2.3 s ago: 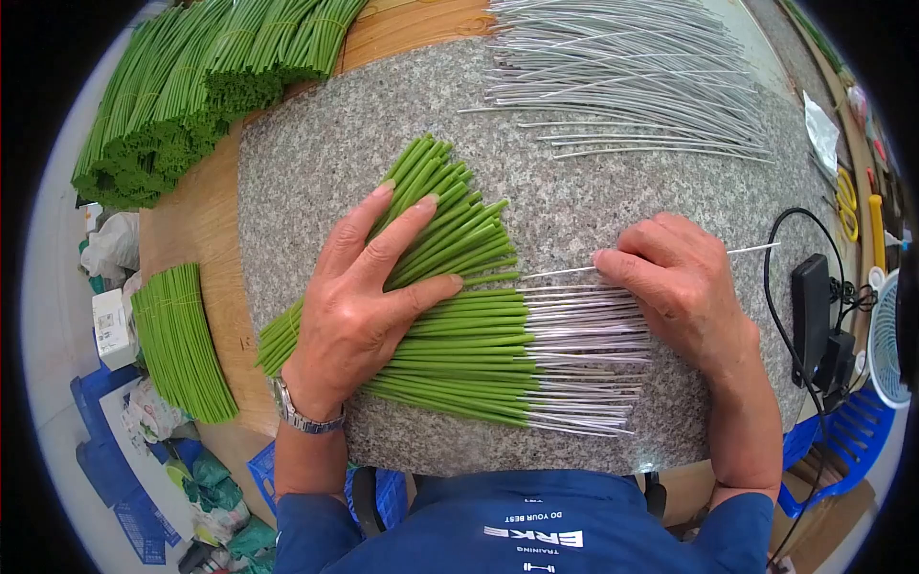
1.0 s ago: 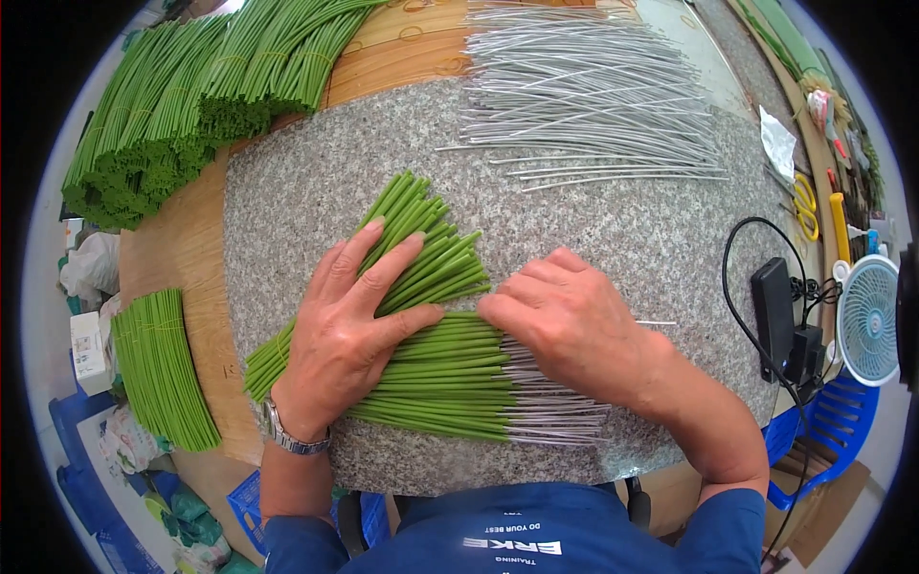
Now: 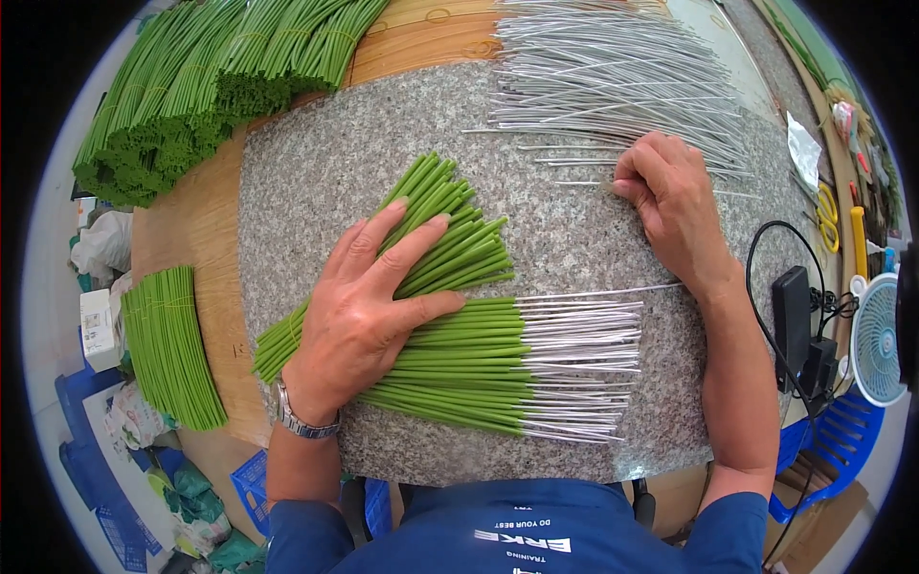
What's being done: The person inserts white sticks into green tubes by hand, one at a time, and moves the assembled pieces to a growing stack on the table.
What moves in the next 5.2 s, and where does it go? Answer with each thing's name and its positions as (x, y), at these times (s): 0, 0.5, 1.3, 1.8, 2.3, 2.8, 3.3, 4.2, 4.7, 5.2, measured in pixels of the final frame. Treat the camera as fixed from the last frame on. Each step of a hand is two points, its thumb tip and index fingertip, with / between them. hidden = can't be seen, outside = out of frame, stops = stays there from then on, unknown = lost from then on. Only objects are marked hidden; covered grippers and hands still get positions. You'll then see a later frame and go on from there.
white stick: (658, 187) (650, 267) (634, 263) (614, 277) (611, 276) (611, 276) (611, 276) hidden hidden hidden
white stick: hidden hidden hidden (638, 162) (651, 175) (647, 244) (637, 264) (621, 281) (613, 293) hidden
white stick: hidden hidden hidden hidden hidden hidden hidden (636, 161) (641, 180) (638, 261)
green tube: hidden hidden hidden hidden hidden hidden (476, 271) (477, 285) (478, 293) hidden
right hand: (616, 181)/(626, 176) (596, 276)/(613, 269) (578, 282)/(584, 273) (556, 264)/(564, 243) (617, 185)/(626, 171) (609, 247)/(622, 241) (595, 274)/(591, 263) (541, 296)/(526, 277) (617, 183)/(619, 165) (617, 275)/(614, 262)

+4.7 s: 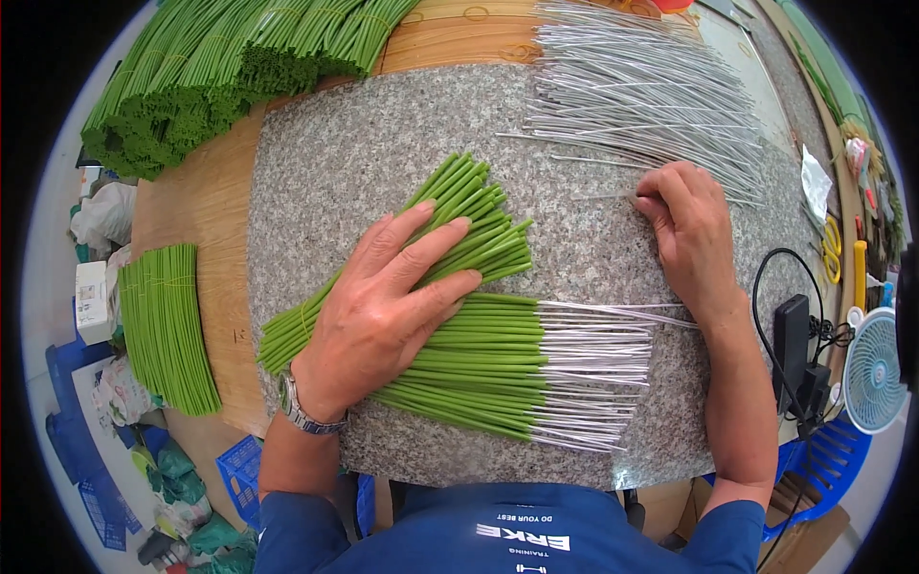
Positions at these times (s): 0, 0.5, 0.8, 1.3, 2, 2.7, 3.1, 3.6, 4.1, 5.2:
white stick: (663, 199) (655, 279) (644, 293) (645, 293) (627, 306) hidden hidden hidden hidden hidden
white stick: hidden hidden hidden (649, 168) (649, 168) (644, 246) (650, 283) (649, 285) (623, 287) (632, 302)
left hand: (442, 307)/(468, 281) (441, 310)/(470, 288) (442, 308)/(471, 289) (439, 311)/(467, 289) (434, 300)/(454, 272) (442, 310)/(451, 289) stops
right hand: (638, 199)/(643, 183) (632, 290)/(632, 278) (620, 305)/(613, 289) (592, 306)/(584, 289) (615, 243)/(619, 225) (634, 246)/(643, 244) (637, 295)/(627, 278) (636, 297)/(627, 280) (557, 308)/(549, 296) (661, 221)/(667, 218)

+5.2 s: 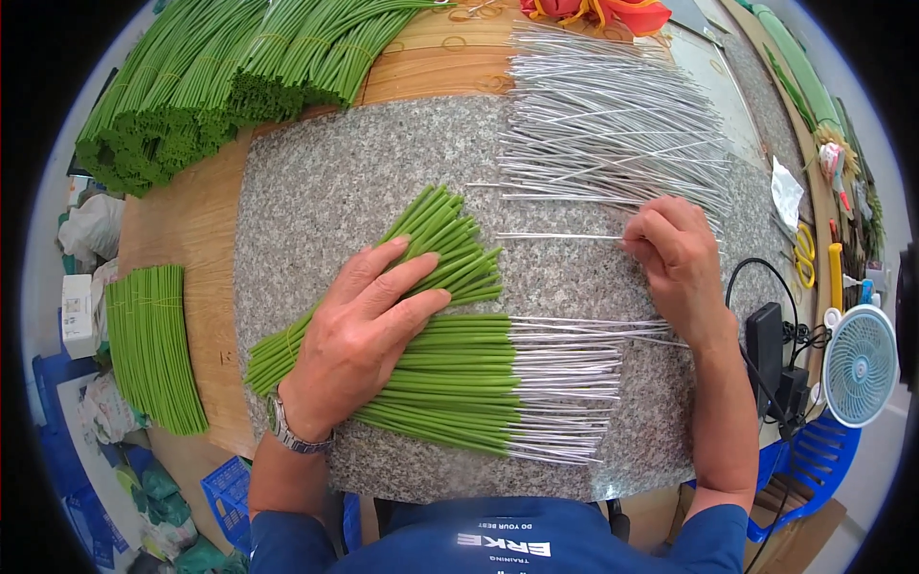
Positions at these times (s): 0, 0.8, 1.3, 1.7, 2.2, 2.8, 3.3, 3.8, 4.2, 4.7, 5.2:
white stick: (609, 237) (609, 281) (615, 300) (612, 301) (597, 319) (588, 316) hidden hidden hidden hidden hidden
white stick: hidden (616, 244) (616, 244) (616, 244) (616, 244) (615, 286) (615, 288) (618, 289) (616, 285) (591, 299) (590, 304)
right hand: (630, 242)/(635, 239) (599, 289)/(606, 274) (583, 308)/(585, 299) (578, 314)/(567, 297) (532, 328)/(530, 320) (584, 289)/(597, 286) (582, 292)/(597, 287) (583, 292)/(595, 287) (588, 296)/(591, 289) (525, 311)/(521, 303) (603, 214)/(605, 197)

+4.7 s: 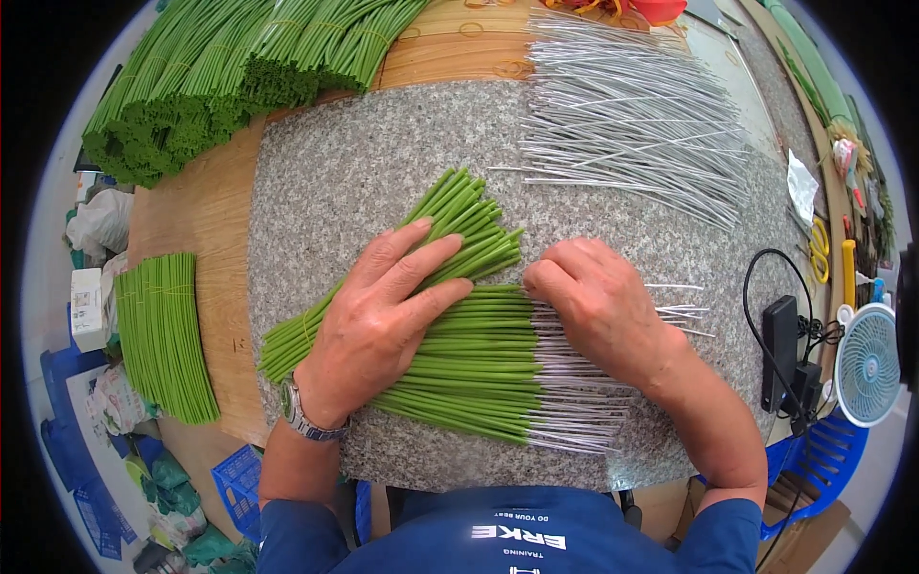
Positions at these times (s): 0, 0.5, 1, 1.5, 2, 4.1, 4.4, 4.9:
white stick: hidden (631, 188) (637, 217) (636, 280) (634, 279) hidden hidden hidden
right hand: (546, 297)/(542, 289) (624, 201)/(626, 184) (639, 220)/(638, 217) (636, 294)/(617, 273) (629, 287)/(614, 276) (632, 314)/(621, 295) (631, 316)/(620, 295) (613, 320)/(604, 302)

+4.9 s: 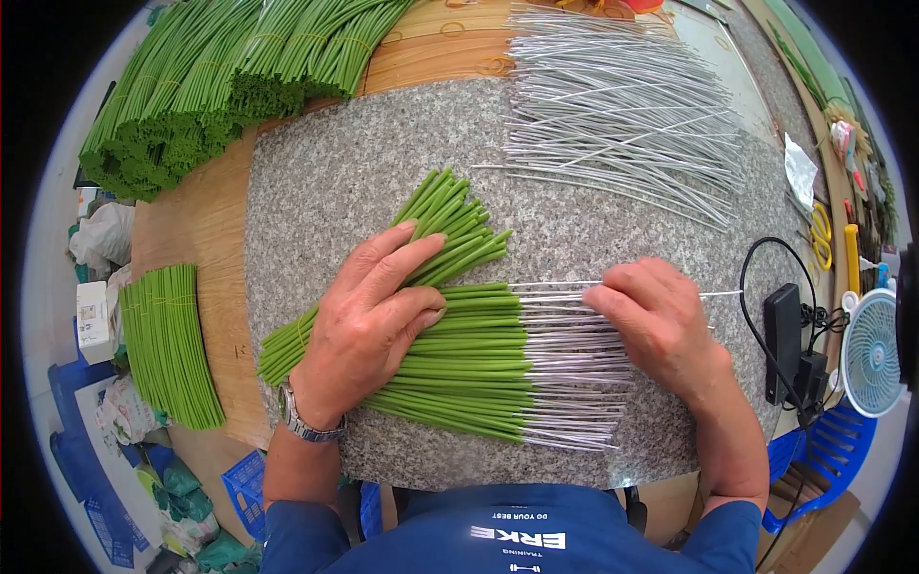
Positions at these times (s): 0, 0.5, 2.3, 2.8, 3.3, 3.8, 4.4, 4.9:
white stick: hidden hidden (631, 291) (599, 274) (593, 267) stops
white stick: hidden hidden hidden hidden (628, 157) (647, 177) (750, 195) (645, 267)
right hand: (605, 314)/(594, 297) (601, 219)/(588, 204) (643, 302)/(622, 283) (559, 297)/(553, 292) (613, 165)/(607, 155) (627, 198)/(638, 201) (732, 191)/(742, 176) (637, 275)/(626, 261)

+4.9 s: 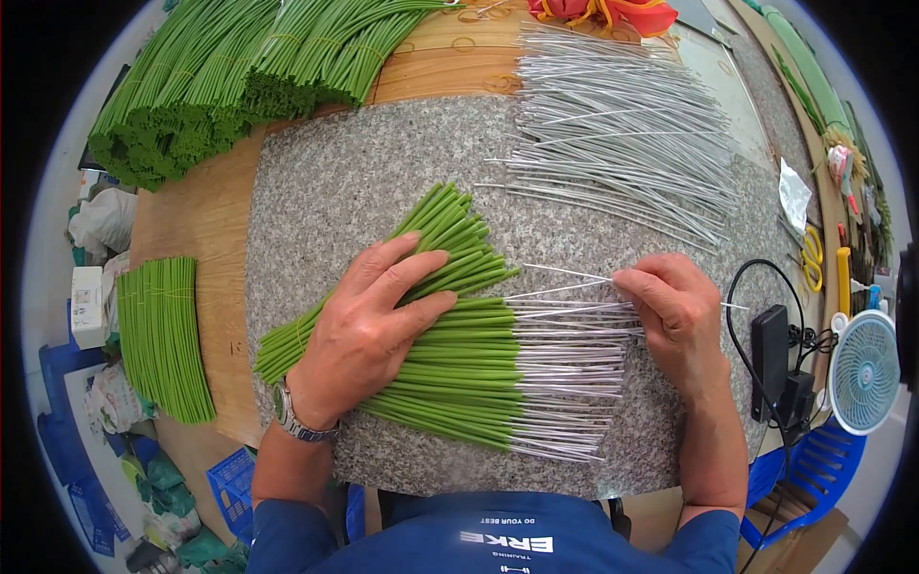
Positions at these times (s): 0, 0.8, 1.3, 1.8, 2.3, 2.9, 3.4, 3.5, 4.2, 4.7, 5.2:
white stick: (638, 284) (625, 280) (605, 301) (600, 290) hidden hidden hidden hidden hidden hidden hidden
white stick: hidden hidden hidden (626, 208) (625, 259) (620, 280) (616, 286) (616, 286) (595, 263) stops
white stick: hidden hidden hidden hidden (624, 262) (620, 284) (616, 289) (616, 287) (633, 284) (625, 287) (625, 276)
green tube: (482, 281) (470, 298) (486, 302) (484, 298) (484, 298) (484, 298) (484, 298) hidden hidden hidden hidden
right hand: (629, 292)/(619, 278) (627, 287)/(608, 277) (564, 310)/(545, 296) (610, 214)/(617, 211) (619, 262)/(619, 256) (613, 289)/(610, 280) (605, 295)/(605, 286) (603, 298)/(601, 288) (632, 292)/(617, 279) (617, 294)/(605, 285) (602, 287)/(589, 283)

